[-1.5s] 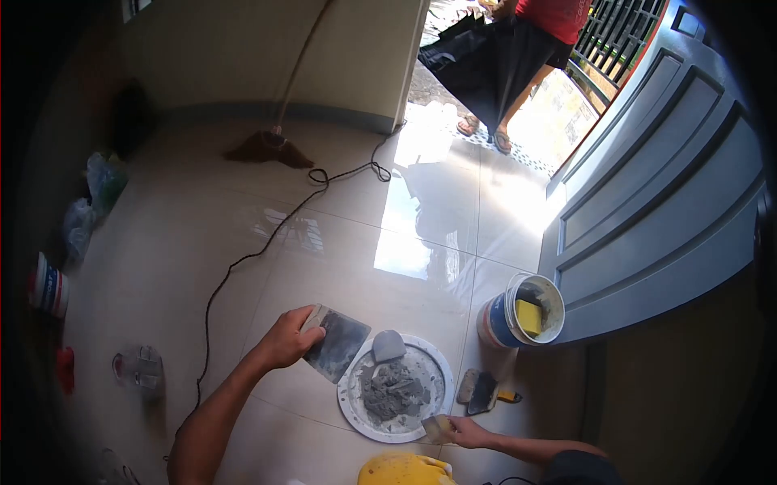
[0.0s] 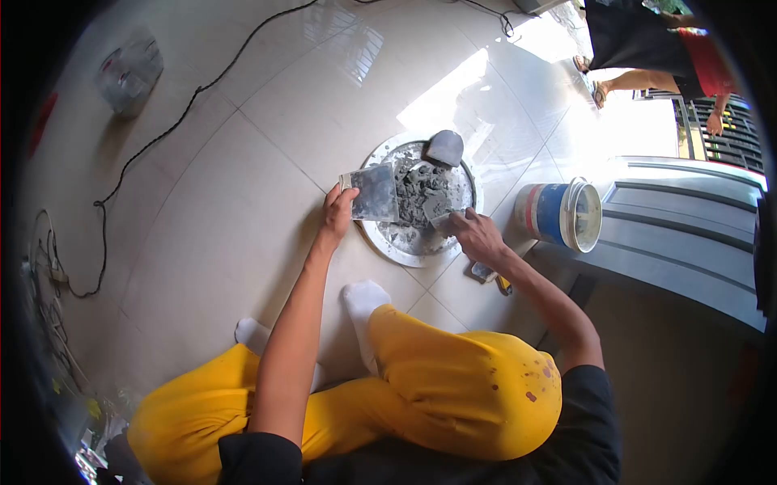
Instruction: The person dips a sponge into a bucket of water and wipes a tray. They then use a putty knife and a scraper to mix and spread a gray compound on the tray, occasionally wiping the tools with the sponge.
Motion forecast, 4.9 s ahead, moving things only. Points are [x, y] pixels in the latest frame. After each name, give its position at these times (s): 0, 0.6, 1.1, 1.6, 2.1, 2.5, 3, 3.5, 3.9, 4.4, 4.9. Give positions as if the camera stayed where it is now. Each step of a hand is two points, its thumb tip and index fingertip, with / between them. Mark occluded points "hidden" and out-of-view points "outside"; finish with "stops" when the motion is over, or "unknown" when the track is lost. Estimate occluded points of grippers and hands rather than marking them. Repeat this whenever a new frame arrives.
yellow plastic putty knife: [439, 212] [441, 209] [440, 214] [440, 200] [440, 198] [435, 197] [439, 190] [440, 196] [444, 185] stops
right hand: [461, 234]/[455, 228] [460, 218]/[455, 217] [455, 224]/[454, 223] [456, 214]/[457, 214] [461, 205]/[453, 205] [455, 205]/[447, 205] [464, 193]/[446, 191] [465, 201]/[445, 199] [465, 195]/[450, 192] [462, 194]/[457, 193] [466, 191]/[467, 194]

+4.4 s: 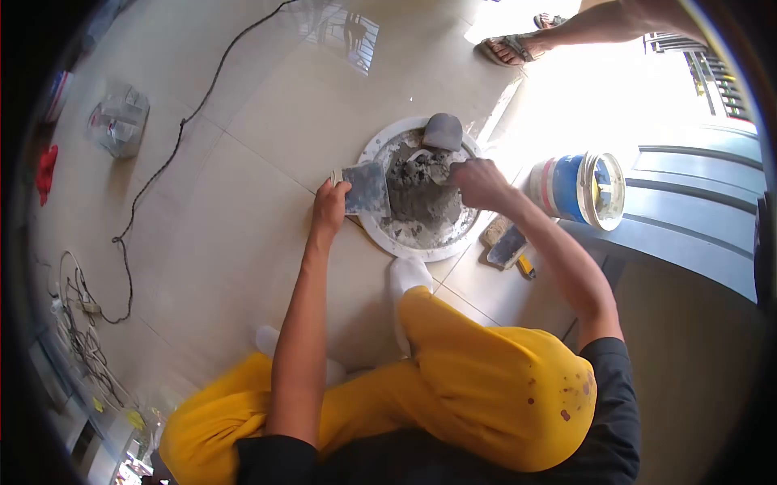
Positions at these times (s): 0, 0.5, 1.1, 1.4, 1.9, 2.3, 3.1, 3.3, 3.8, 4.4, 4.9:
wide metal scraper: [363, 189] [364, 190] [362, 189] [379, 182] [444, 215] [433, 213] [360, 195] [358, 194] stops
yellow plastic putty knife: [442, 173] [445, 173] [441, 163] [453, 180] [470, 206] [469, 190] [442, 158] [427, 161] [421, 153] [408, 164] [382, 160]
left hand: [346, 179]/[348, 184] [347, 179]/[351, 182] [344, 180]/[349, 179] [368, 185]/[366, 184] [427, 227]/[441, 219] [411, 209]/[425, 204] [341, 191]/[348, 185] [340, 190]/[343, 183] [340, 189]/[348, 186] [337, 187]/[339, 186] [333, 188]/[343, 183]
right hand: [465, 180]/[460, 179] [468, 177]/[469, 180] [465, 178]/[465, 179] [471, 187]/[470, 186] [472, 201]/[466, 201] [476, 196]/[472, 195] [459, 166]/[451, 153] [448, 174]/[436, 159] [443, 157]/[433, 144] [428, 170]/[410, 162] [399, 154]/[386, 153]

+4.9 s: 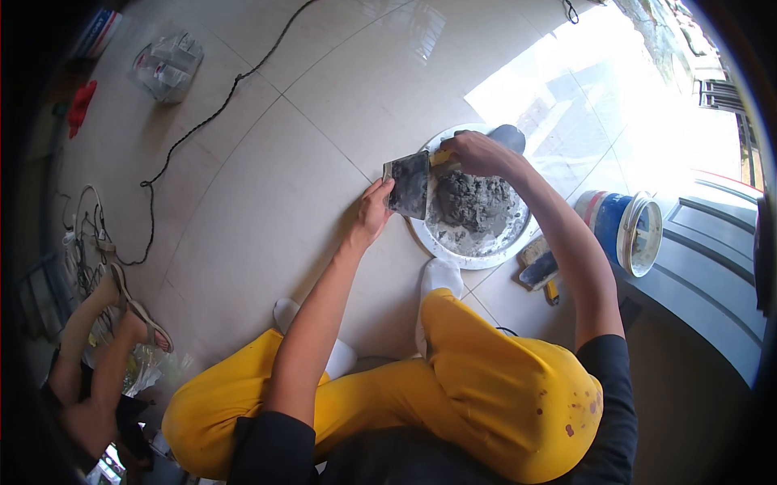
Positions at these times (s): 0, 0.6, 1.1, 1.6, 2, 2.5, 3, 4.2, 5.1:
wide metal scraper: [409, 184] [408, 183] [435, 190] [486, 238] [491, 225] [491, 186] [451, 173] [422, 165] [405, 189]
yellow plastic putty knife: [442, 159] [469, 207] [508, 195] [521, 221] [506, 236] [510, 198] hidden [517, 215] [529, 198]
left hand: [388, 177]/[398, 173] [388, 176]/[400, 172] [420, 184]/[417, 189] [466, 243]/[480, 237] [471, 230]/[484, 226] [476, 221]/[467, 224] [436, 193]/[422, 193] [396, 164]/[404, 170] [385, 180]/[398, 175]
right hand: [460, 157]/[448, 153] [489, 220]/[475, 207] [521, 208]/[517, 200] [522, 218]/[515, 213] [516, 226]/[509, 224] [509, 181]/[505, 167] [483, 171]/[478, 158] [512, 195]/[507, 184] [536, 197]/[532, 196]

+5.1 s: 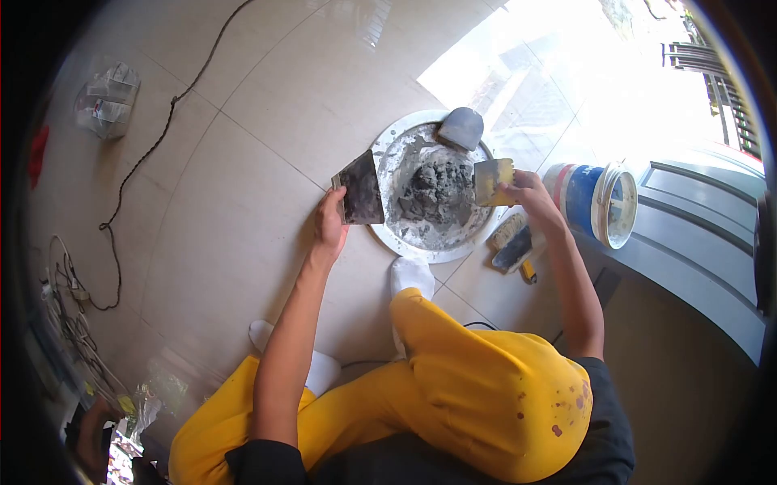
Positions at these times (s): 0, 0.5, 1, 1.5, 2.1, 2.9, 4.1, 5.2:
yellow plastic putty knife: [493, 182] [505, 186] [467, 172] [457, 199] [456, 235] [451, 251] [447, 241] [441, 253]
right hand: [501, 180]/[496, 179] [512, 187]/[514, 183] [483, 173]/[481, 170] [480, 221]/[475, 205] [457, 229]/[455, 229] [451, 250]/[449, 247] [448, 228]/[447, 224] [442, 241]/[441, 236]

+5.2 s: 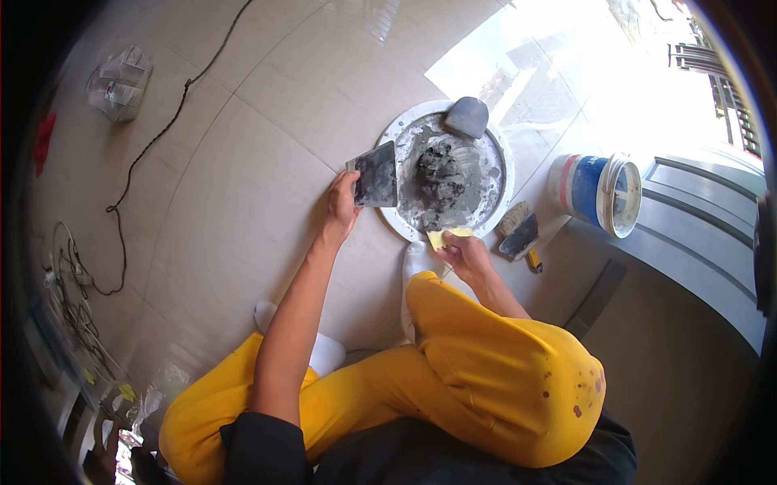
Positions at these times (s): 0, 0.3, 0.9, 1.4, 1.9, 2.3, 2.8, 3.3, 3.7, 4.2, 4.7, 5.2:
wide metal scraper: [374, 177] [374, 176] [374, 176] [374, 176] [380, 170] [393, 168] [377, 173] [414, 177] [463, 211] [443, 190] [417, 178] [385, 175]
yellow plastic putty knife: [448, 239] [491, 162] [477, 168] [459, 155] [458, 152] [457, 165] [457, 191] [482, 181] [496, 187] [501, 195] [490, 180] [475, 220]
left hand: [354, 169]/[364, 166] [353, 169]/[362, 166] [353, 169]/[360, 168] [354, 172]/[360, 172] [360, 177]/[360, 174] [359, 173]/[366, 175] [352, 167]/[358, 169] [397, 176]/[393, 177] [442, 222]/[455, 213] [428, 196]/[443, 190] [398, 165]/[398, 167] [367, 164]/[380, 154]
right hand: [450, 227]/[448, 223] [486, 168]/[484, 167] [498, 180]/[484, 165] [474, 177]/[470, 176] [462, 181]/[448, 152] [470, 184]/[470, 185] [479, 203]/[472, 201] [490, 190]/[487, 190] [495, 187]/[491, 191] [515, 200]/[510, 197] [504, 186]/[503, 178] [480, 218]/[478, 219]

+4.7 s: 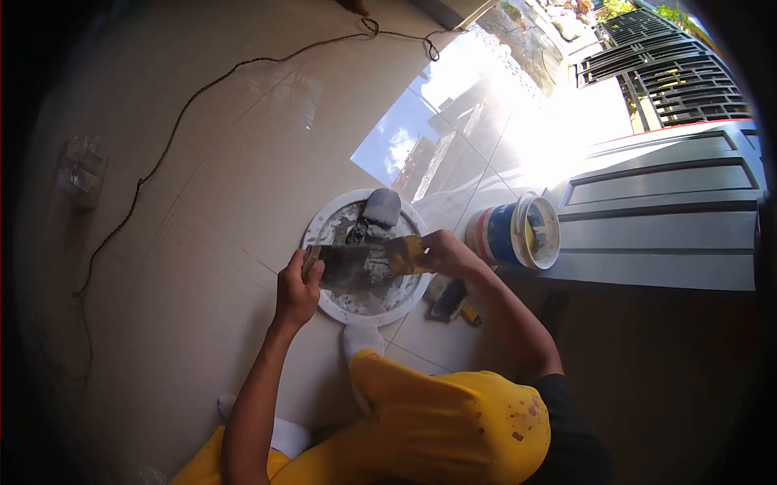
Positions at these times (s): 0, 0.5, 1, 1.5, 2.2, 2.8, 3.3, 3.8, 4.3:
wide metal scraper: [338, 267] [313, 267] [311, 267] [310, 265] [309, 264] [308, 263] stops
yellow plastic putty knife: [404, 255] [402, 293] [395, 255] [367, 244] [393, 234] [371, 253] [363, 280] [416, 289] [376, 258]
left hand: [319, 258]/[320, 260] [296, 260]/[307, 249] [293, 261]/[305, 251] [291, 259]/[303, 250] [290, 260]/[302, 252] stops
right hand: [417, 258]/[416, 251] [406, 290]/[405, 291] [404, 260]/[398, 256] [388, 250]/[382, 252] [403, 230]/[400, 228] [382, 241]/[373, 242] [375, 275]/[367, 275] [415, 295]/[412, 289] [385, 269]/[382, 263]

